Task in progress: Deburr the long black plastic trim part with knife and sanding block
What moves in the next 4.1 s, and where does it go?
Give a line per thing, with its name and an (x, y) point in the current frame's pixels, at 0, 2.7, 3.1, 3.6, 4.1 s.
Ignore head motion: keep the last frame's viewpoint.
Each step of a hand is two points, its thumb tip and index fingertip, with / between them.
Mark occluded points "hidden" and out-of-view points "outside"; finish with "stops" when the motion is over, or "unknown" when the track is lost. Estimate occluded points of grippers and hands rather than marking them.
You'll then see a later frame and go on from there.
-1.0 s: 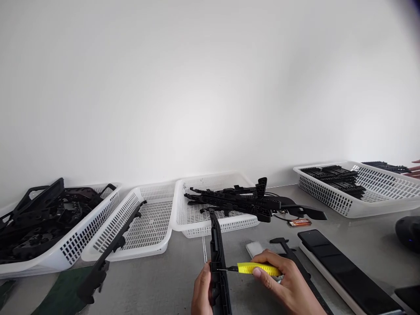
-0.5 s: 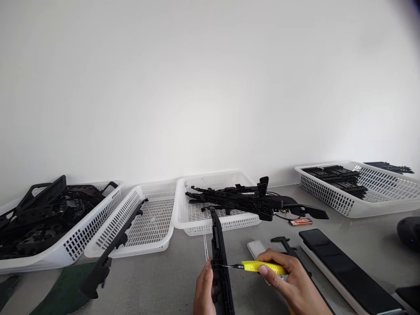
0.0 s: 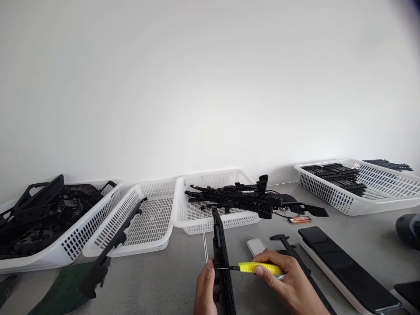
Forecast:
yellow and black utility knife: (259, 268) (256, 271) (243, 298) (245, 298) (252, 299)
right hand: (253, 263)/(252, 272) (246, 276)/(244, 273) (246, 311)/(225, 269) outside/(222, 266) (249, 312)/(226, 267)

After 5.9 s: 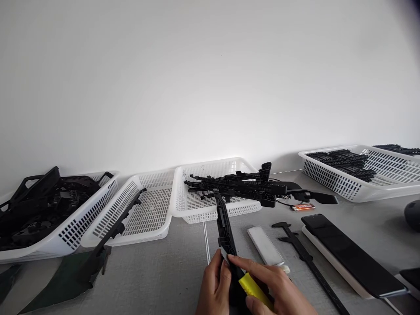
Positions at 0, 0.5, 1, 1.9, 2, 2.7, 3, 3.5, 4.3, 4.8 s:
long black plastic trim part: (230, 262) (230, 262) (229, 262) (229, 263) (228, 263) (226, 263) (226, 263) (226, 266) (223, 271) (225, 275)
yellow and black utility knife: (253, 289) (254, 287) (257, 286) (255, 287) (255, 288) (262, 276) (263, 285) (261, 278) (264, 303) (266, 304)
left hand: (223, 260)/(222, 249) (224, 256)/(224, 251) (226, 254)/(233, 251) (224, 254)/(231, 252) (222, 254)/(227, 250) (213, 254)/(217, 253) (212, 251)/(217, 254) (212, 252)/(216, 253) (208, 248)/(215, 250) (211, 250)/(216, 250)
right hand: (249, 299)/(228, 258) (250, 285)/(232, 255) (252, 281)/(236, 252) (250, 281)/(235, 254) (250, 282)/(235, 254) (253, 273)/(237, 252) (255, 285)/(233, 264) (253, 278)/(230, 255) (263, 314)/(236, 288) (248, 311)/(236, 302)

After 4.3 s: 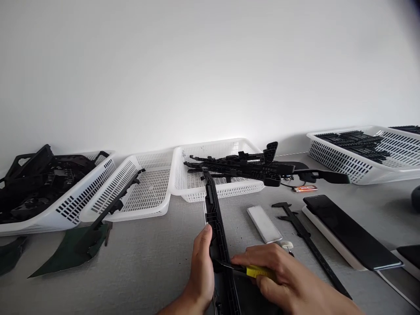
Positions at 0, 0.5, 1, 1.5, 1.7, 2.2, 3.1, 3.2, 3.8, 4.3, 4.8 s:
long black plastic trim part: (220, 245) (222, 248) (226, 248) (227, 248) (227, 249) (227, 250) (227, 252) (228, 252) (224, 253) (229, 256) (229, 253)
yellow and black utility knife: (261, 273) (262, 274) (261, 268) (261, 267) (261, 264) (261, 265) (262, 260) (263, 259) (277, 287) (278, 291) (273, 291)
left hand: (206, 224)/(213, 226) (209, 227)/(214, 226) (213, 228)/(223, 228) (213, 229)/(222, 231) (214, 231)/(221, 232) (219, 229)/(218, 250) (222, 231)/(220, 255) (223, 232)/(221, 257) (216, 231)/(222, 247) (230, 234)/(224, 257) (228, 233)/(224, 257)
right hand: (258, 282)/(233, 260) (244, 280)/(233, 272) (240, 270)/(238, 279) (237, 269)/(241, 277) (237, 266)/(243, 275) (240, 266)/(242, 276) (241, 258)/(241, 267) (241, 257)/(238, 262) (248, 250)/(264, 278) (245, 262)/(267, 285) (244, 261)/(268, 286)

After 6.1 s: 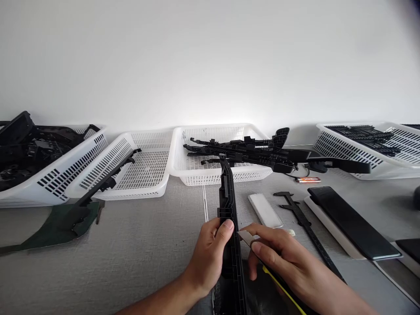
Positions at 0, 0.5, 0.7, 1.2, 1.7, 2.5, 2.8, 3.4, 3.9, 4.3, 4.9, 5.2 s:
right hand: (252, 243)/(244, 251) (252, 241)/(238, 238) (251, 239)/(236, 230) (245, 236)/(235, 236) (242, 238)/(234, 240) (243, 236)/(235, 241) (244, 236)/(236, 241) (245, 240)/(237, 242) (243, 240)/(240, 250) (241, 241)/(237, 248) (243, 237)/(237, 243) (242, 238)/(236, 244)

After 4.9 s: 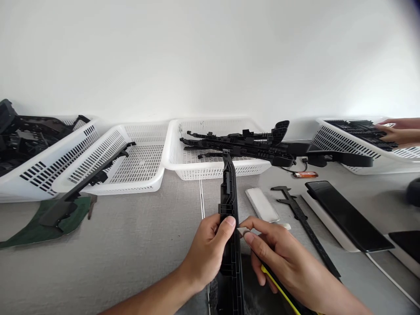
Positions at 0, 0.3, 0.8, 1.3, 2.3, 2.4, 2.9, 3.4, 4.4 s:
yellow and black utility knife: (274, 277) (274, 277) (274, 278) (274, 278) (276, 279) (276, 278) (279, 277) (279, 277) (284, 278)
right hand: (240, 232)/(233, 237) (238, 233)/(232, 239) (237, 234)/(231, 241) (240, 234)/(234, 244) (238, 234)/(232, 242) (240, 233)/(234, 243) (242, 233)/(235, 240) (240, 233)/(234, 240) (243, 234)/(237, 245)

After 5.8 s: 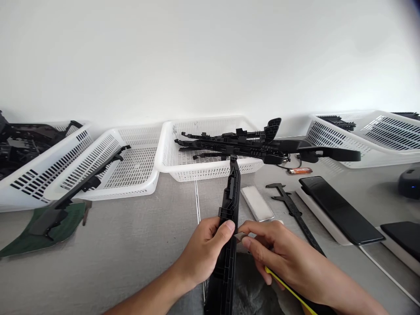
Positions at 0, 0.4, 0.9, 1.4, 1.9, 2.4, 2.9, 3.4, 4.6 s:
long black plastic trim part: (228, 242) (228, 242) (228, 242) (229, 242) (227, 241) (223, 239) stops
yellow and black utility knife: (280, 278) (281, 279) (281, 280) (282, 280) (282, 278) (291, 271) (271, 238) stops
left hand: (236, 219)/(224, 243) (236, 219)/(223, 243) (236, 219)/(222, 242) (239, 221)/(226, 243) (237, 219)/(225, 242) (229, 214)/(223, 236) (223, 211)/(222, 228) (226, 213)/(233, 227) (225, 212)/(232, 226)
right hand: (238, 239)/(244, 257) (238, 238)/(239, 255) (239, 239)/(239, 253) (239, 239)/(242, 257) (239, 237)/(241, 254) (257, 230)/(254, 245) (250, 230)/(248, 239) (240, 229)/(235, 240) (240, 229)/(236, 240)

